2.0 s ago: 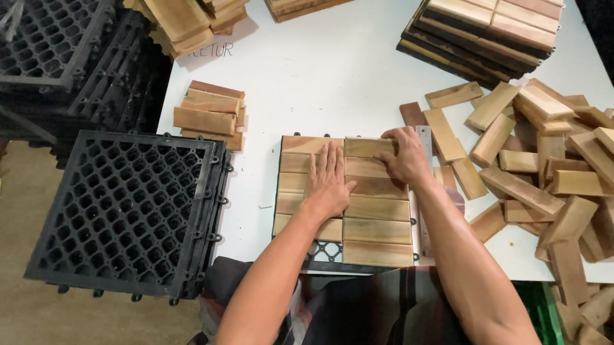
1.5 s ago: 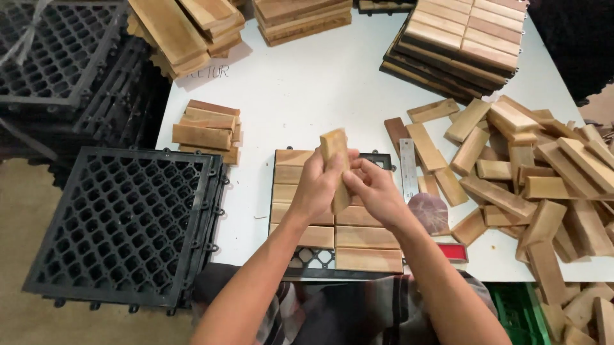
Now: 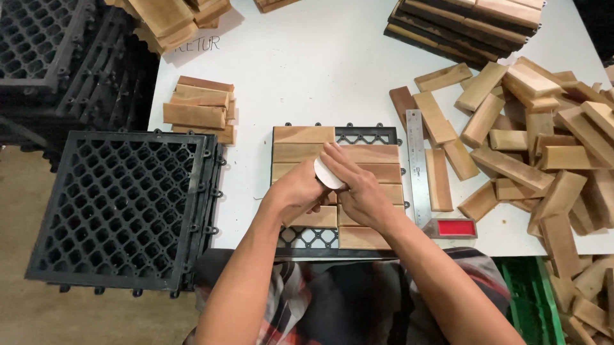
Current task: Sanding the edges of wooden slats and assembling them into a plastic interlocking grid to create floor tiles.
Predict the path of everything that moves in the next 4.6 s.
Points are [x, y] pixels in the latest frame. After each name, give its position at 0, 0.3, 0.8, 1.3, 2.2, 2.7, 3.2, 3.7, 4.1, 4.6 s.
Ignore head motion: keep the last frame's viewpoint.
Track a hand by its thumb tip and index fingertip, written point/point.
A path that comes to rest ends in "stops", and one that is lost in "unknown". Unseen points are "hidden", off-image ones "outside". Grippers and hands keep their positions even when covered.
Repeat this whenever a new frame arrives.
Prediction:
olive-tan wooden slat: [319, 188] [319, 172] [323, 168] [317, 169] [318, 177] [322, 168] [330, 171] [341, 181] [340, 166] [347, 151]
round sandpaper disc: [329, 174] [364, 154] [357, 163] [355, 153] [337, 172] [357, 169] [344, 151] [421, 210] stops
left hand: [336, 183]/[336, 191] [324, 179]/[324, 187] [326, 177]/[325, 187] [323, 175]/[319, 186] [331, 182]/[327, 187] [327, 177]/[329, 174] [326, 178]/[321, 183] [339, 156]/[349, 150] [301, 145]/[314, 146] [306, 151]/[301, 120]
right hand: [344, 185]/[319, 154] [361, 158]/[350, 145] [347, 159]/[343, 165] [350, 152]/[342, 134] [351, 177]/[323, 158] [356, 168]/[344, 148] [347, 158]/[331, 138] [356, 179]/[352, 175] [349, 184]/[349, 170] [367, 176]/[381, 133]

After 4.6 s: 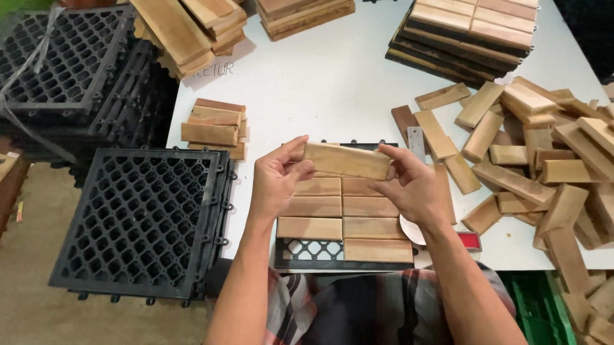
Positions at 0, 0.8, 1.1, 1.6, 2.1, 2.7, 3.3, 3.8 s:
olive-tan wooden slat: [347, 161] [366, 184] [375, 149] [367, 150] [368, 149] [365, 144] stops
left hand: [312, 164]/[307, 135] [337, 199]/[327, 176] [351, 162]/[344, 143] [345, 161]/[338, 143] [361, 189]/[351, 145] [357, 170]/[348, 139] [337, 172]/[326, 146] [326, 162]/[321, 147]
right hand: [369, 187]/[382, 147] [395, 199]/[395, 173] [397, 162]/[403, 138] [386, 164]/[393, 145] [360, 170]/[376, 147] [358, 242]/[376, 207] [353, 198]/[368, 172] [335, 205]/[355, 173]

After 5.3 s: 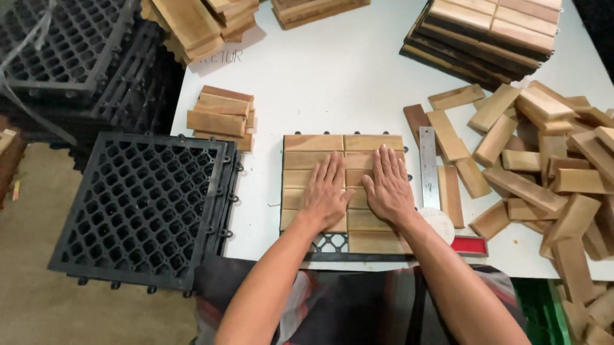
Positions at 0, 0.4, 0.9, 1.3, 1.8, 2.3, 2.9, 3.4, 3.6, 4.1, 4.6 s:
pale wooden slat: [606, 139] [606, 139] [606, 139] [606, 139] [606, 139] [606, 139] [606, 139] [606, 139] outside [466, 172] [370, 199]
left hand: [354, 195]/[344, 161] [339, 160]/[336, 133] [343, 163]/[332, 138] [343, 200]/[330, 171] [347, 238]/[329, 185] [348, 236]/[333, 186] [361, 229]/[353, 183] [496, 221]/[488, 173] [565, 229]/[563, 175] [485, 168]/[481, 152] [346, 216]/[342, 192]
right hand: [361, 176]/[375, 153] [339, 166]/[340, 141] [343, 166]/[353, 142] [344, 210]/[353, 181] [358, 227]/[376, 192] [353, 249]/[369, 196] [355, 237]/[365, 196] [599, 189]/outside outside [520, 176]/[511, 185] [414, 215]/[410, 200]

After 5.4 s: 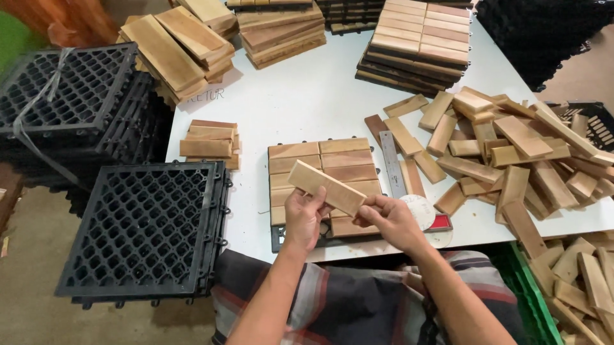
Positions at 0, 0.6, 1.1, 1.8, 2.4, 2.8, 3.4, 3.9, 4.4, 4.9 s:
round sandpaper disc: [414, 212] [406, 212] [396, 191] [347, 210] [342, 190] [334, 195] [343, 194] [344, 181] [319, 212] [311, 207]
pale wooden slat: [327, 188] [321, 196] [321, 196] [304, 182] [302, 184] [295, 188] [288, 185] [292, 188] [298, 199] [291, 185]
left hand: [324, 187]/[318, 179] [325, 196]/[314, 186] [337, 200]/[319, 188] [322, 184]/[309, 174] [320, 185]/[311, 177] [309, 186]/[302, 180] [301, 185]/[295, 175] [305, 187]/[301, 180] [302, 182]/[302, 193] [297, 176]/[297, 184]
right hand: [358, 209]/[354, 206] [410, 236]/[404, 198] [398, 193]/[391, 180] [346, 211]/[335, 206] [346, 205]/[338, 184] [334, 211]/[325, 193] [348, 201]/[336, 187] [351, 197]/[345, 174] [327, 229]/[315, 213] [320, 223]/[313, 205]

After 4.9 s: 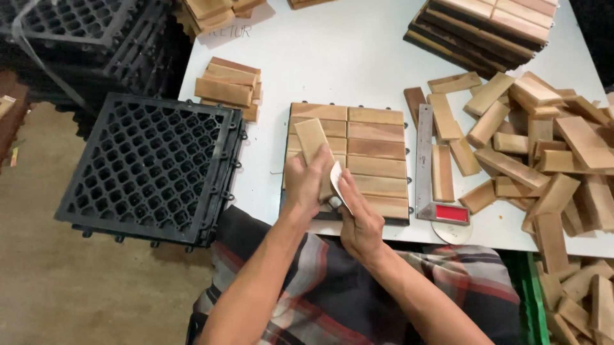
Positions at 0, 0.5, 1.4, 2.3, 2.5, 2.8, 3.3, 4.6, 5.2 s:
round sandpaper disc: [338, 184] [345, 194] [388, 159] [328, 181] [365, 168] [334, 177] [373, 182] [351, 188] [322, 210]
pale wooden slat: [317, 153] [326, 155] [310, 164] [304, 160] [308, 153] [312, 153] [312, 153] [309, 145] [303, 147]
left hand: [326, 145]/[323, 154] [333, 150]/[335, 156] [305, 148]/[313, 153] [297, 147]/[309, 154] [303, 136]/[317, 140] [318, 147]/[324, 150] [311, 139]/[318, 145] [306, 123]/[318, 133] [297, 127]/[306, 140]
right hand: [343, 203]/[339, 182] [346, 213]/[339, 193] [394, 176]/[390, 146] [339, 201]/[331, 178] [370, 173]/[358, 159] [338, 198]/[335, 176] [383, 190]/[369, 172] [364, 199]/[350, 191] [329, 216]/[316, 206]

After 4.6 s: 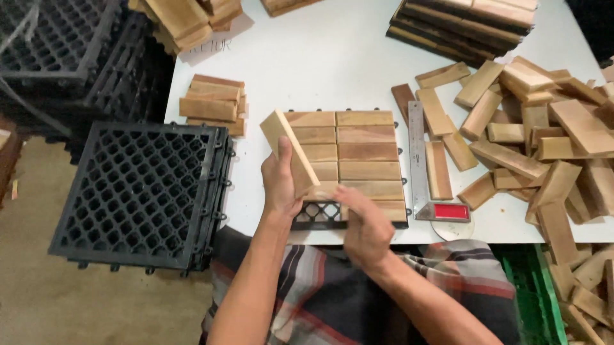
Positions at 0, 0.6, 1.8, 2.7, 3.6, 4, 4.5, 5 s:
round sandpaper disc: [336, 195] [310, 218] [375, 156] [348, 148] [395, 134] [346, 160] [367, 146] [366, 152]
pale wooden slat: [290, 153] [285, 155] [330, 160] [339, 183] [350, 180] [342, 193] [346, 192] [340, 186]
left hand: [283, 133]/[298, 139] [276, 136]/[288, 147] [329, 159]/[332, 167] [351, 195]/[338, 202] [355, 195]/[339, 204] [344, 202]/[334, 208] [354, 199]/[343, 195] [358, 186]/[336, 192]
right hand: [350, 204]/[334, 198] [317, 224]/[303, 215] [390, 156]/[375, 146] [352, 168]/[345, 147] [408, 131]/[392, 120] [345, 169]/[334, 158] [357, 155]/[352, 140] [348, 172]/[345, 150]

